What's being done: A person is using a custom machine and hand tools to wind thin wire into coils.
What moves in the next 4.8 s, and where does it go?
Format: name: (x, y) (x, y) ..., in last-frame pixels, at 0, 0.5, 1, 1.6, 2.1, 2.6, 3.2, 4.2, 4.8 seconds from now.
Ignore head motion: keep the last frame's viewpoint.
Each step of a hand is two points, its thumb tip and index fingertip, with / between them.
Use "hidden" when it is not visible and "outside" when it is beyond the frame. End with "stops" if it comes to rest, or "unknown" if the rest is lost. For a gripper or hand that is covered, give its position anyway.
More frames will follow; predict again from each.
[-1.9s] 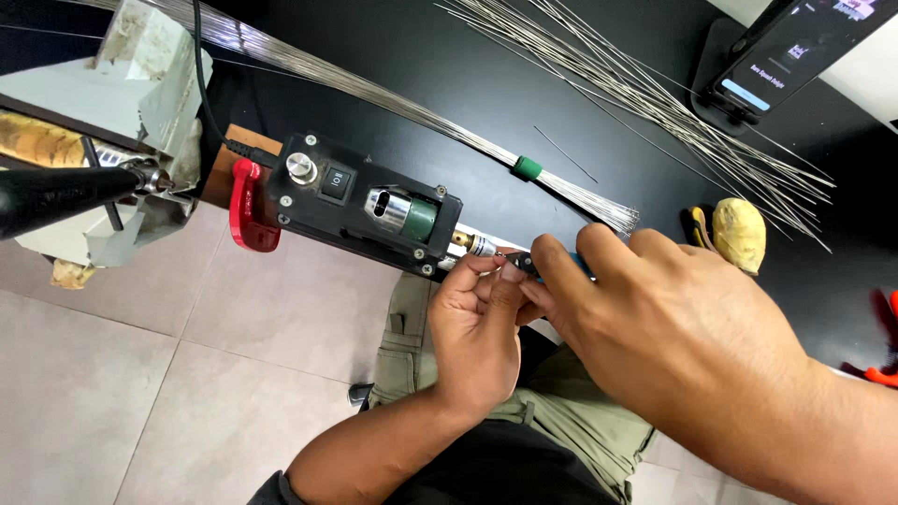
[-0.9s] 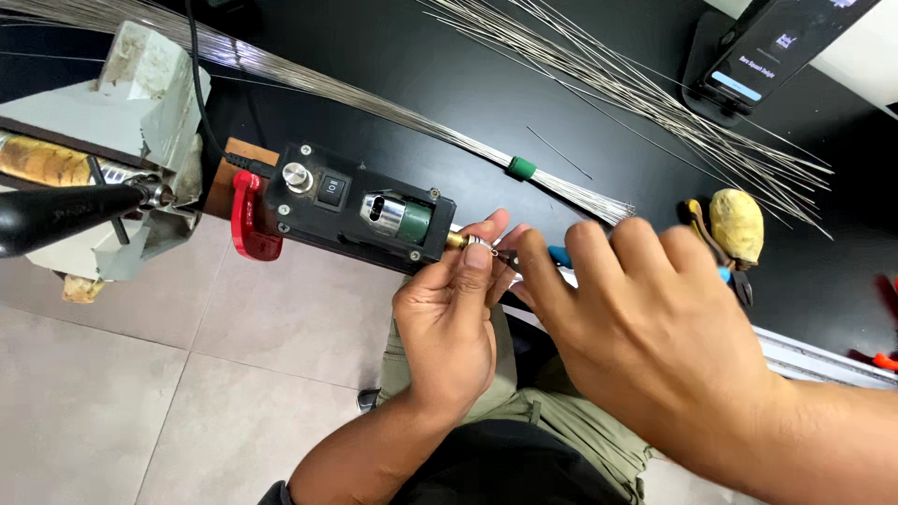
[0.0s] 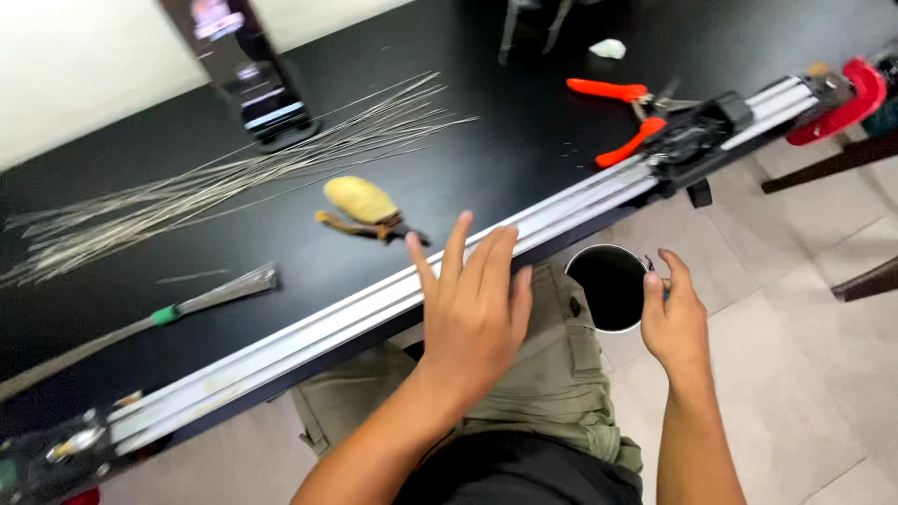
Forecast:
blue-handled wire cutters: (654, 269) (608, 276) (588, 278) (577, 287) (569, 285) (568, 292) (538, 317) (555, 118) (704, 254)
long wound wire: (332, 348) (438, 303) (550, 256) (537, 274) (548, 273) (546, 268) (409, 375) hidden hidden
left hand: (518, 267)/(515, 236) (572, 215)/(573, 196) (558, 256)/(562, 251) (568, 264)/(575, 256) (562, 265)/(568, 255) (555, 271)/(557, 265) (528, 311)/(531, 300) (136, 318)/(80, 213) (615, 197)/(617, 164)
right hand: (654, 278)/(661, 251) (620, 282)/(585, 257) (601, 280)/(557, 262) (590, 291)/(548, 275) (579, 288)/(544, 279) (579, 296)/(543, 276) (550, 328)/(521, 308) (522, 102)/(530, 75) (665, 239)/(684, 233)

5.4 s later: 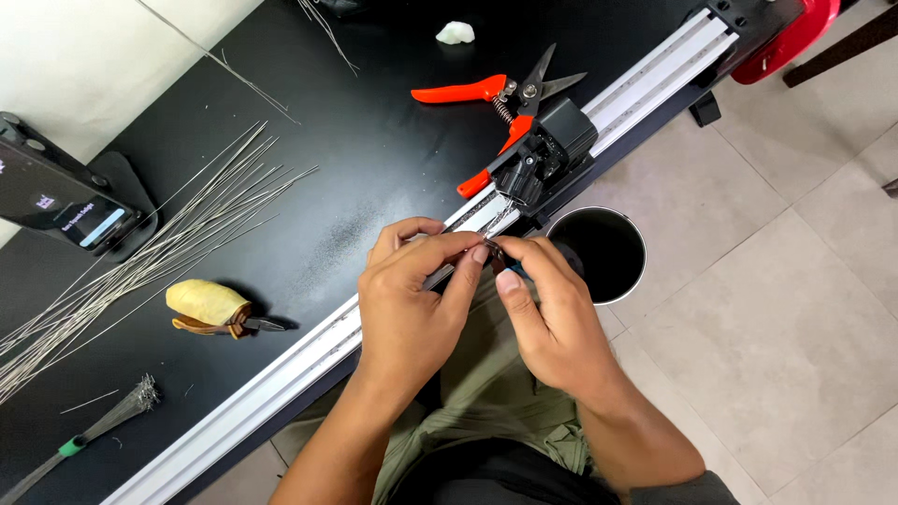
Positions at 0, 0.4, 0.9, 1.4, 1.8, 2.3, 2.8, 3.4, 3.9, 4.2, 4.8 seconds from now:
blue-handled wire cutters: (501, 260) (511, 267) (567, 278) (510, 345) (490, 300) (540, 259) (622, 277) (590, 270) (573, 288) (536, 284) (593, 315)
short wire offcut: (490, 234) (490, 234) (437, 311) (370, 408) (114, 374) (105, 379) stops
left hand: (477, 250)/(481, 243) (479, 252)/(483, 245) (471, 267)/(450, 225) (286, 465)/(293, 445) (55, 414)/(70, 401) (270, 391)/(268, 370) (461, 185)/(513, 126) (433, 162)/(429, 180) (497, 129)/(481, 128) (482, 408)/(481, 412) (510, 243)/(520, 243)
right hand: (510, 266)/(483, 243) (509, 264)/(483, 247) (524, 278)/(543, 253) (433, 360)/(459, 342) (429, 319)/(446, 297) (488, 252)/(518, 238) (576, 271)/(605, 255) (549, 269)/(570, 249) (536, 298)/(549, 276) (533, 286)/(505, 258) (556, 300)/(551, 288)

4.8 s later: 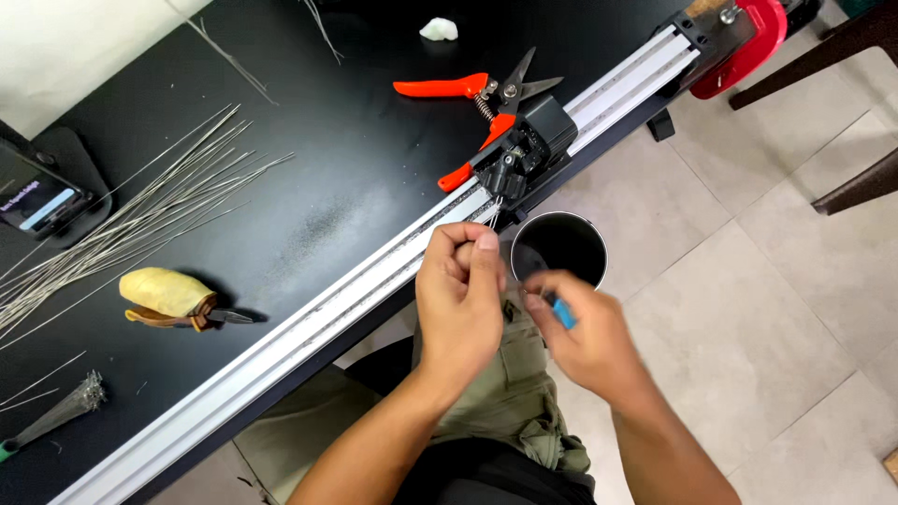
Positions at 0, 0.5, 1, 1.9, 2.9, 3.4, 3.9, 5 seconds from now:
blue-handled wire cutters: (561, 311) (506, 253) (516, 247) (343, 183) stops
few thin straight wire strands: hidden hidden hidden hidden (92, 384) (228, 276) (322, 432) (441, 215)
left hand: (486, 237)/(496, 238) (487, 243)/(493, 245) (490, 243)/(497, 244) outside outside (117, 394)/(46, 360) outside (422, 212)/(447, 201)
right hand: (527, 296)/(522, 285) (515, 257)/(494, 235) (524, 254)/(501, 254) (97, 381)/(84, 377) (97, 364)/(114, 364) (309, 244)/(253, 238) (413, 324)/(433, 343) (492, 182)/(500, 200)

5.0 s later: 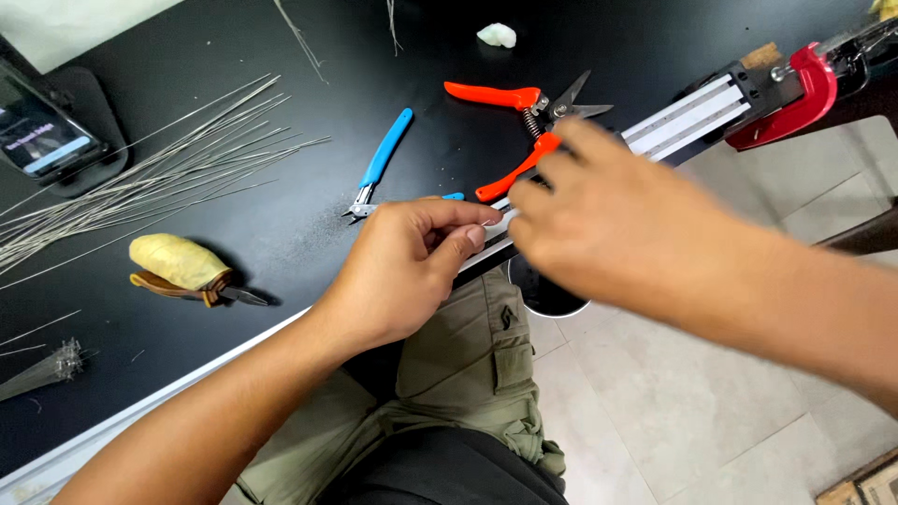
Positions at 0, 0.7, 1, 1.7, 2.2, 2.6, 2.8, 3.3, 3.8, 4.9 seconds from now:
pliers with yellow padded handle: (184, 268) (184, 268) (184, 268) (175, 262) (512, 317) (510, 295) (501, 285) (504, 283) (495, 288) outside
few thin straight wire strands: (494, 236) (499, 216) (434, 277) (288, 416) (339, 375) (381, 341) (402, 323) (333, 347) (327, 357) outside
left hand: (476, 230)/(500, 221) (492, 226)/(504, 232) (494, 238)/(515, 249) (199, 289)/(170, 256) (559, 333)/(550, 312) (550, 301)/(530, 287) (539, 291)/(524, 282) (539, 280)/(526, 270) (531, 297)/(522, 267) outside
right hand: (553, 212)/(557, 230) (515, 203)/(528, 207) (513, 208)/(528, 222) (498, 197)/(524, 205) (533, 199)/(548, 225) (530, 199)/(541, 219) (514, 197)/(517, 208) (516, 222)/(507, 202) (506, 217)/(508, 216) outside

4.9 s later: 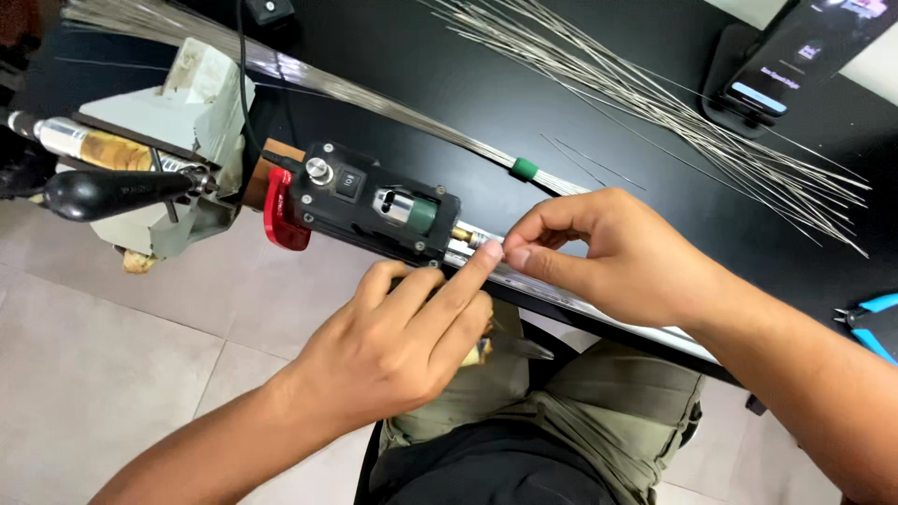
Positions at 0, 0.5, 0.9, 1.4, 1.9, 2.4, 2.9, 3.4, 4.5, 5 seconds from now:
pliers with yellow padded handle: (480, 348) (461, 333) (456, 342) (448, 304) (477, 307) (476, 308) (590, 299) (804, 301) stops
few thin straight wire strands: (540, 274) (501, 251) (499, 245) hidden hidden hidden hidden hidden hidden hidden
left hand: (490, 323)/(471, 303) (458, 313)/(472, 301) (468, 335)/(459, 291) (421, 291)/(422, 277) (500, 316)/(477, 291) (499, 311)/(489, 281) (544, 306)/(502, 307) (826, 299)/(808, 267) unknown
right hand: (508, 256)/(503, 266) (513, 230)/(513, 243) (509, 227)/(515, 237) (501, 241)/(510, 247) (480, 251)/(494, 234) (449, 271)/(499, 240) (662, 352)/(656, 293) outside outside outside

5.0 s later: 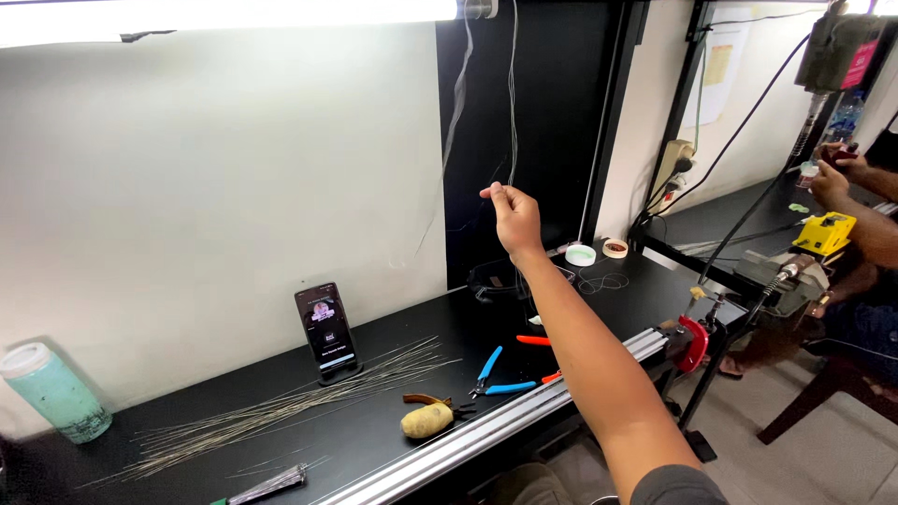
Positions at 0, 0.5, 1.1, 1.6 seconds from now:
right hand: (495, 189)/(483, 197) (521, 195)/(501, 199) outside outside

